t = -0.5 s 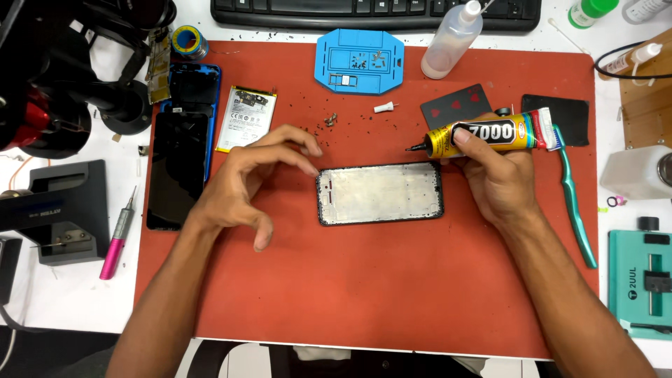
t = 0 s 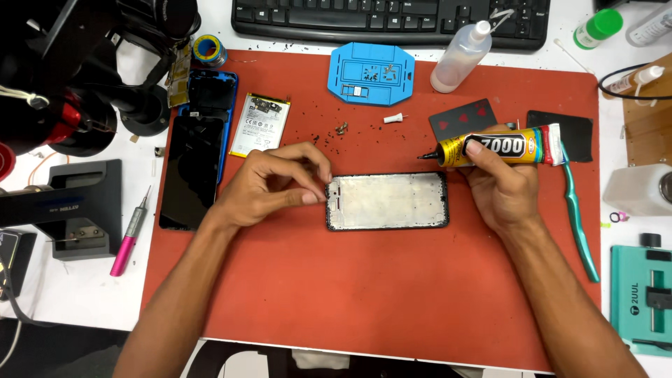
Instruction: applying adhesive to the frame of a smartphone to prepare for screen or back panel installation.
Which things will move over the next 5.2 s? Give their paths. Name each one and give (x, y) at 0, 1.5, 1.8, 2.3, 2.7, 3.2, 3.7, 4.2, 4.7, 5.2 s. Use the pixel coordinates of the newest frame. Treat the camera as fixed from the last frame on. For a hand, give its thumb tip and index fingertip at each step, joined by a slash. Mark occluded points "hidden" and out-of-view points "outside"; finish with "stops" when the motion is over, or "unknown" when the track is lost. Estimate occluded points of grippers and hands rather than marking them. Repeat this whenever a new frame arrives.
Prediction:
yellow T-7000 glue tube: (498, 147) (518, 119) (512, 128) (518, 137) (518, 136) (519, 136) (520, 136) (522, 136) (535, 140) (536, 150)
small white glue cap: (393, 119) (407, 129) (413, 134) (433, 161) (440, 166) (438, 166) (437, 165) (435, 165) (428, 165) (428, 165)
left hand: (321, 202)/(324, 199) (412, 136)/(414, 123) (414, 136)/(424, 125) (440, 165)/(447, 154) (449, 171)/(455, 159) (447, 169)/(455, 158) (445, 168)/(452, 160) (446, 170)/(453, 159) (436, 167)/(443, 160) (428, 159)/(437, 167)
right hand: (472, 148)/(476, 143) (469, 140)/(475, 114) (485, 147)/(473, 124) (496, 155)/(477, 132) (492, 157)/(476, 134) (487, 158)/(474, 136) (483, 159)/(473, 136) (482, 160)/(475, 136) (477, 163)/(483, 134) (467, 165)/(481, 139)

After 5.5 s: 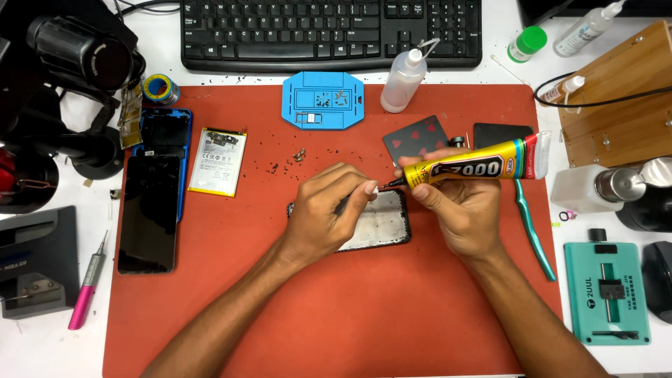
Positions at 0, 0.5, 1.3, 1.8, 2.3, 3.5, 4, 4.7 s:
yellow T-7000 glue tube: (470, 166) (467, 170) (446, 178) (447, 182) (451, 176) (449, 181) (445, 180) (461, 144)
small white glue cap: (373, 189) (369, 190) (369, 190) (363, 187) (371, 182) (376, 194) (370, 191) (392, 155)
left hand: (373, 181)/(375, 199) (368, 180)/(366, 204) (364, 180)/(362, 208) (372, 186)/(370, 186) (370, 179)/(370, 182) (377, 190)/(371, 208) (379, 191)/(372, 194) (398, 157)/(395, 155)
right hand: (414, 184)/(425, 159) (411, 188)/(422, 160) (400, 187)/(398, 168) (405, 187)/(404, 177) (411, 181)/(408, 173) (416, 186)/(416, 178) (421, 184)/(413, 183) (483, 139)/(478, 127)

